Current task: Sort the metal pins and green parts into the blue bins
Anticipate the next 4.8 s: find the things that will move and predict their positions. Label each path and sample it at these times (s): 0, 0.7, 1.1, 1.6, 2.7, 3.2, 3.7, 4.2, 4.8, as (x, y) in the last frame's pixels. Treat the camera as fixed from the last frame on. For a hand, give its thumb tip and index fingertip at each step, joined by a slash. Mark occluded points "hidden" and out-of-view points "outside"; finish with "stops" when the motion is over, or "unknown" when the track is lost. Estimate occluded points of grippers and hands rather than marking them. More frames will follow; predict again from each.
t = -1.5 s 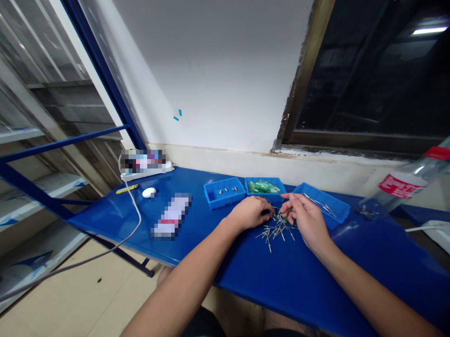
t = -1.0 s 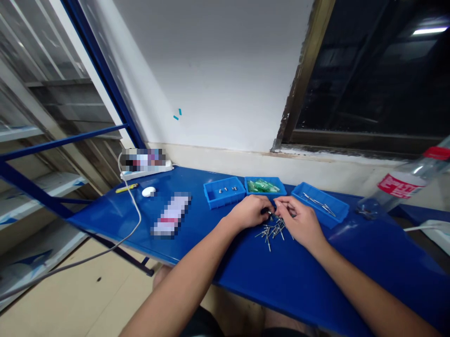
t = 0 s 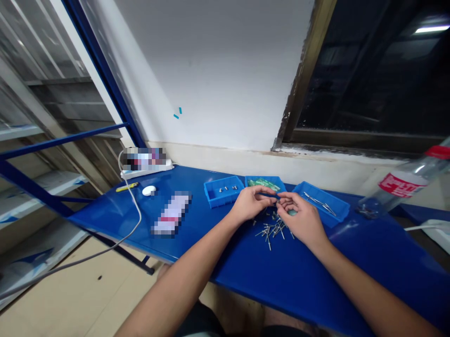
left hand: (278, 202)/(276, 194) (271, 207)/(276, 203) (277, 204)/(275, 207) (273, 206)/(275, 205) (276, 204)/(276, 204) (270, 205)/(275, 193) (273, 202)/(277, 192) (242, 185)/(241, 187) (266, 198)/(271, 198)
right hand: (279, 204)/(278, 197) (277, 203)/(278, 201) (279, 204)/(276, 200) (278, 202)/(277, 200) (279, 203)/(275, 201) (276, 203)/(279, 202) (278, 203)/(279, 192) (274, 211)/(269, 207) (278, 209)/(274, 204)

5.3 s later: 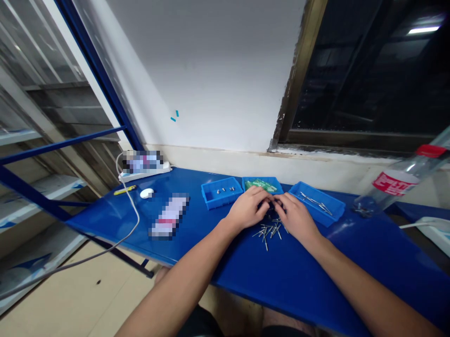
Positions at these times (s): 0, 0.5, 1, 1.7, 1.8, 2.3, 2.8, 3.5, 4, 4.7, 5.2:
green plastic part: hidden hidden (271, 195) (275, 195) (277, 197) (273, 194) (273, 193) (271, 192) (276, 192) (261, 185) hidden
left hand: (268, 203)/(275, 201) (284, 219)/(282, 180) (270, 199)/(261, 173) (273, 198)/(271, 189) (274, 200)/(275, 197) (271, 198)/(276, 194) (275, 200)/(272, 189) (273, 200)/(274, 194) (273, 195)/(272, 191) (256, 184)/(260, 181) (260, 195)/(260, 190)
right hand: (276, 203)/(271, 202) (282, 195)/(279, 189) (276, 201)/(279, 190) (278, 199)/(282, 195) (278, 199)/(282, 194) (280, 198)/(276, 195) (275, 202)/(279, 198) (278, 199)/(281, 191) (281, 198)/(282, 196) (281, 200)/(277, 195) (268, 211)/(266, 210)

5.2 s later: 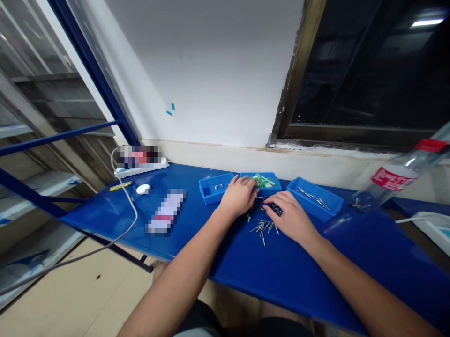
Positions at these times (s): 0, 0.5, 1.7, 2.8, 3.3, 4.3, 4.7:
left hand: (258, 191)/(258, 186) (262, 190)/(264, 181) (269, 199)/(273, 188) (272, 199)/(271, 204) (264, 201)/(271, 196) (266, 201)/(271, 190) (270, 198)/(270, 188)
right hand: (265, 207)/(263, 206) (268, 208)/(264, 209) (272, 200)/(271, 194) (273, 200)/(271, 195) (271, 199)/(272, 194) (271, 199)/(275, 195) (274, 197)/(277, 192)

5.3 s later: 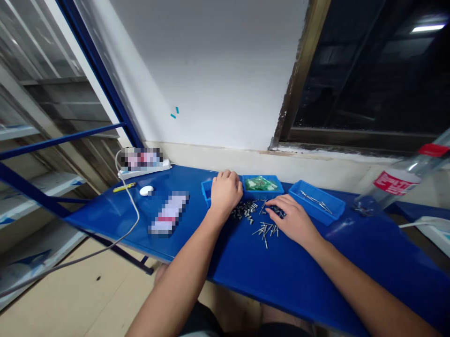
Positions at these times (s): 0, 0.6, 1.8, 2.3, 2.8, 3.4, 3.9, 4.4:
small metal fitting: hidden (272, 195) (271, 199) (273, 200) (271, 200) (273, 197) (262, 188) hidden
left hand: (237, 183)/(238, 184) (272, 197)/(273, 196) (268, 202)/(272, 195) (276, 202)/(275, 206) (268, 204)/(274, 201) (271, 200)/(272, 194) (263, 189)/(265, 178) (236, 185)/(237, 188)
right hand: (269, 209)/(265, 207) (278, 197)/(281, 194) (274, 201)/(275, 196) (277, 201)/(274, 198) (273, 202)/(274, 199) (275, 200)/(281, 194) (278, 198)/(279, 190) (272, 208)/(268, 205)

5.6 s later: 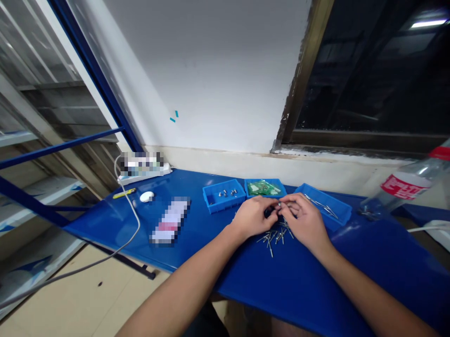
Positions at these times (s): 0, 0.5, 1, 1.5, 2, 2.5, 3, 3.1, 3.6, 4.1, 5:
small metal fitting: (277, 208) (277, 204) (281, 206) (276, 206) (280, 207) (278, 205) (279, 202) (276, 198) hidden hidden hidden
left hand: (277, 214)/(282, 208) (275, 205)/(280, 199) (284, 205)/(282, 207) (273, 209)/(278, 207) (282, 205)/(283, 207) (273, 209)/(278, 197) (278, 203)/(278, 196) (275, 201)/(275, 193) (234, 184)/(235, 187) (279, 198)/(279, 196) (276, 210)/(281, 195)
right hand: (281, 205)/(281, 203) (281, 208)/(279, 200) (283, 206)/(280, 202) (279, 208)/(280, 204) (282, 207)/(279, 205) (279, 207)/(279, 202) (282, 206)/(283, 198) (283, 206)/(282, 197) (267, 223)/(263, 219) (283, 207)/(280, 205) (281, 206)/(282, 199)

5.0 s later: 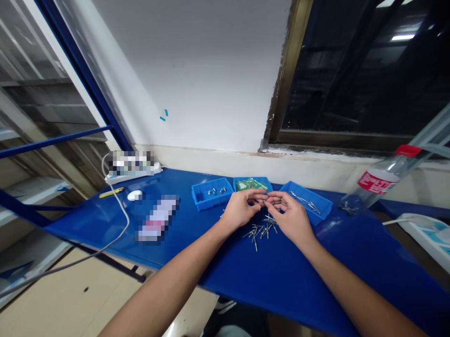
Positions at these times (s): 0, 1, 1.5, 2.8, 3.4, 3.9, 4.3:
left hand: (262, 207)/(267, 193) (259, 208)/(265, 205) (261, 205)/(264, 206) (257, 203)/(257, 200) (260, 197)/(257, 189) (259, 203)/(269, 181) (262, 203)/(271, 185)
right hand: (266, 203)/(268, 197) (266, 203)/(266, 200) (267, 208)/(262, 201) (261, 204)/(259, 197) (265, 199)/(259, 195) (259, 201)/(263, 198) (263, 198)/(266, 197)

